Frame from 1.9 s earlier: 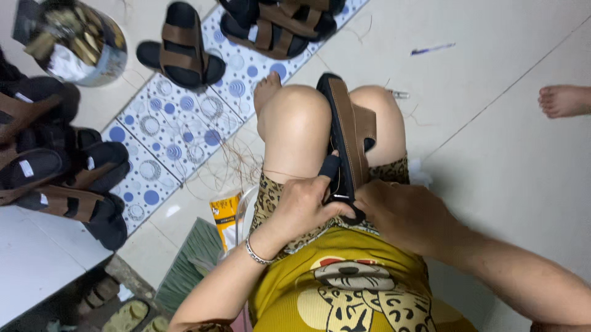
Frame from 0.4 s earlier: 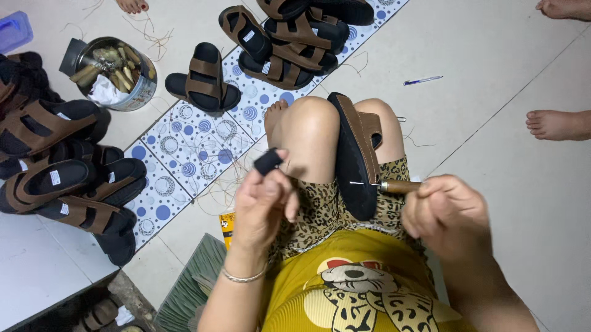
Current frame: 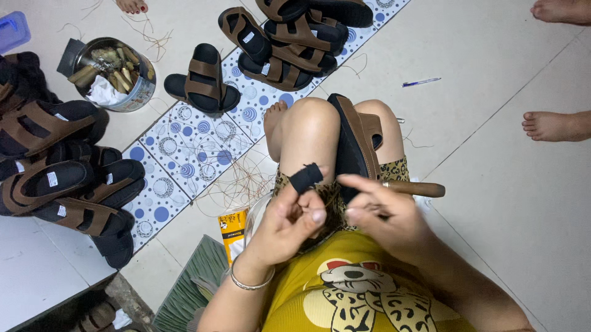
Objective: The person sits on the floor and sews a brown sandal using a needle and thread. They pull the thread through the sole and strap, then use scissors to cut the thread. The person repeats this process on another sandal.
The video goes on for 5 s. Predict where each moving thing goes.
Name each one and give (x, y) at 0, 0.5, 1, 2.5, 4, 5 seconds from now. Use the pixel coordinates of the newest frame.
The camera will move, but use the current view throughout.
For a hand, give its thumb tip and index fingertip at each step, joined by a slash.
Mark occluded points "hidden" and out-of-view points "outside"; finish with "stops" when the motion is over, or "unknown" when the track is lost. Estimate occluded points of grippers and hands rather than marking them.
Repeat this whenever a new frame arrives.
wooden-handled sewing awl: (406, 188) (406, 188) (384, 187) (579, 223) hidden (370, 190)
brown sewing thread: (328, 198) (349, 212) (349, 178) (340, 188) hidden (345, 198)
left hand: (323, 214)/(325, 168) (318, 239)/(324, 234) (340, 191)/(334, 193) (101, 157)/(96, 157) (365, 207)/(348, 153) (339, 192)/(338, 196)
right hand: (353, 211)/(347, 183) (382, 188)/(376, 196) (378, 192)/(383, 184) outside (405, 210)/(368, 189) (371, 198)/(365, 179)

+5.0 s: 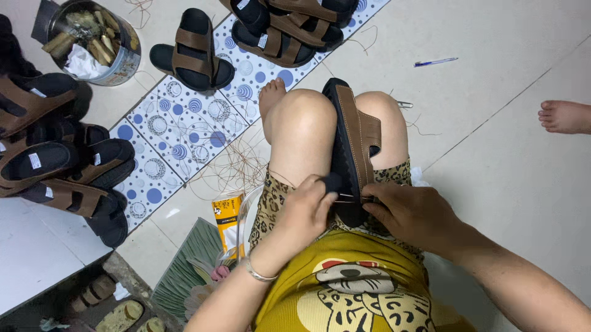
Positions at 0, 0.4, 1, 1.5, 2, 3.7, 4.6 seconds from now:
wooden-handled sewing awl: (368, 198) (379, 210) (386, 207) (446, 194) (428, 198) (423, 263) (566, 207)
brown sewing thread: (340, 201) (339, 199) (339, 195) (334, 190) (336, 191) (342, 192) (326, 187)
left hand: (334, 195)/(333, 198) (338, 211)/(350, 196) (335, 204)/(332, 190) (320, 199)/(313, 197) (315, 198)/(305, 202) (327, 200)/(320, 201) (224, 169)/(215, 153)
right hand: (368, 204)/(363, 183) (413, 227)/(379, 205) (370, 207)/(374, 203) (435, 183)/(434, 193) (406, 197)/(399, 196) (392, 248)/(385, 254) outside

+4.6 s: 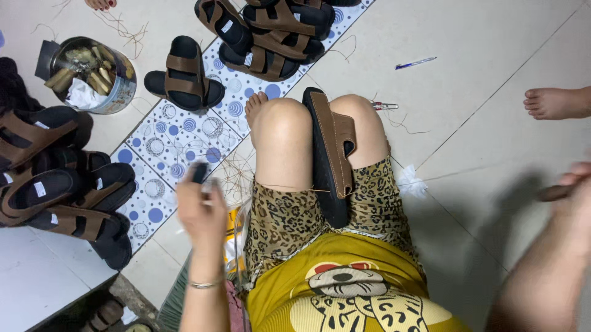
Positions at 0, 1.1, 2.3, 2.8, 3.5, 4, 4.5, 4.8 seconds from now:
brown sandal with black sole: (330, 155) (329, 154) (332, 149) (332, 146) (325, 135) (330, 147) stops
wooden-handled sewing awl: (555, 193) (394, 187) (372, 194) (357, 193) (341, 193) (356, 190) (453, 200) (405, 185)
brown sewing thread: (314, 191) (316, 206) (324, 197) (324, 197) (327, 193) (330, 191) (331, 195) (322, 185)
left hand: (213, 180)/(203, 165) (328, 216)/(304, 219) (337, 210)/(319, 164) (339, 212)/(326, 158) (342, 200)/(324, 157) (320, 194)/(328, 192) (319, 198)/(317, 182) (303, 189)/(294, 184)
right hand: outside/(587, 150) (386, 176)/(363, 193) (374, 202)/(355, 185) (376, 200)/(351, 189) (347, 197)/(344, 194) (355, 193)/(345, 172) (442, 206)/(417, 184) (379, 189)/(378, 195)

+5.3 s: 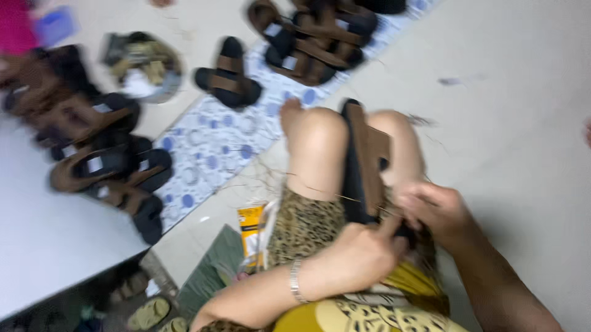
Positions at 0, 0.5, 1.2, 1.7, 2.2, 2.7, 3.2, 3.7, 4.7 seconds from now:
brown sandal with black sole: (365, 161) (365, 161) (365, 161) (365, 161) (365, 161) (361, 167) (357, 174) (352, 179) (358, 172)
wooden-handled sewing awl: hidden hidden hidden (418, 223) (449, 191) (402, 213) (414, 223) (378, 226) hidden
brown sewing thread: (346, 197) (344, 197) (378, 211) (337, 168) (322, 183) (344, 198) hidden hidden hidden
left hand: (395, 252)/(394, 249) (404, 266)/(398, 258) (338, 244)/(340, 263) (275, 113)/(293, 106) (252, 138)/(263, 148) (355, 219)/(331, 174) (358, 235)/(336, 188) (358, 241)/(340, 226) (366, 242)/(338, 244)
right hand: (401, 197)/(401, 210) (396, 208)/(381, 211) (527, 165)/(537, 157) (395, 217)/(394, 234) (431, 179)/(421, 178) (382, 211)/(377, 193) (395, 222)/(388, 200) (360, 225)/(360, 194) (400, 240)/(364, 220)

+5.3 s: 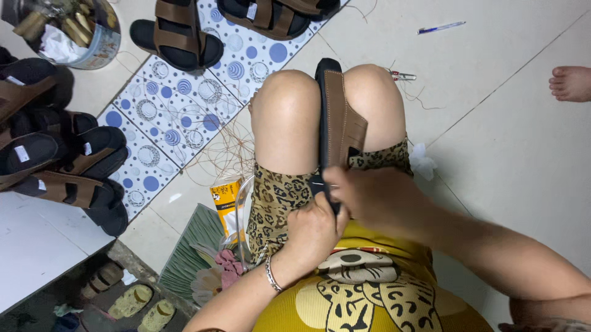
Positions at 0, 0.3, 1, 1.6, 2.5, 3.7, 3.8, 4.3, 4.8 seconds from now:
brown sandal with black sole: (339, 132) (344, 139) (348, 142) (343, 138) stops
wooden-handled sewing awl: hidden (356, 190) (372, 198) (424, 206) (358, 208) (381, 182) hidden hidden hidden
brown sewing thread: hidden (326, 199) (340, 195) (358, 191) (333, 188) (294, 174) (294, 174) (319, 181) (330, 187)
left hand: (347, 209)/(329, 208) (315, 214)/(308, 213) (336, 205)/(334, 203) (323, 215)/(313, 213) (312, 233)/(328, 225) (207, 114)/(217, 108) (218, 117)/(228, 118) (318, 190)/(306, 152) (348, 204)/(333, 147)
right hand: (336, 198)/(328, 185) (354, 196)/(344, 161) (400, 210)/(365, 182) (408, 176)/(394, 196) (332, 209)/(331, 208) (359, 171)/(355, 189) (368, 167)/(363, 185) (389, 200)/(363, 181) (386, 197)/(360, 186)

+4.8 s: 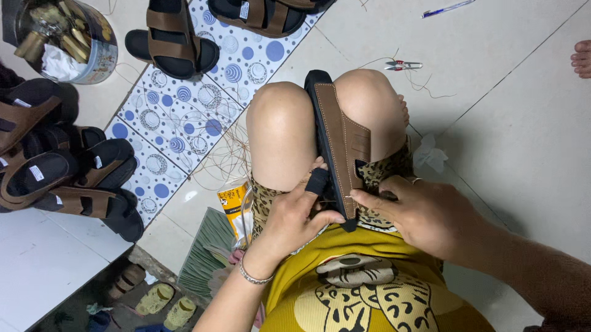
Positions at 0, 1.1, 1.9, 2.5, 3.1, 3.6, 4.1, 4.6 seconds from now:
wooden-handled sewing awl: hidden (366, 202) (410, 195) (391, 210) (375, 222) hidden hidden hidden
brown sewing thread: (328, 202) (344, 206) (359, 200) (355, 190) (322, 185) (280, 182) (311, 191) (321, 197)
left hand: (347, 218)/(329, 161) (336, 210)/(323, 216) (375, 229)/(375, 243) (307, 194)/(295, 161) (258, 140)/(266, 124) (210, 131)/(218, 132) (291, 197)/(284, 164) (339, 213)/(319, 164)
right hand: (387, 208)/(361, 198) (401, 214)/(359, 187) (381, 201)/(386, 209) (443, 118)/(443, 127) (378, 229)/(373, 228) (363, 177)/(361, 197) (388, 204)/(358, 180) (389, 205)/(351, 185)

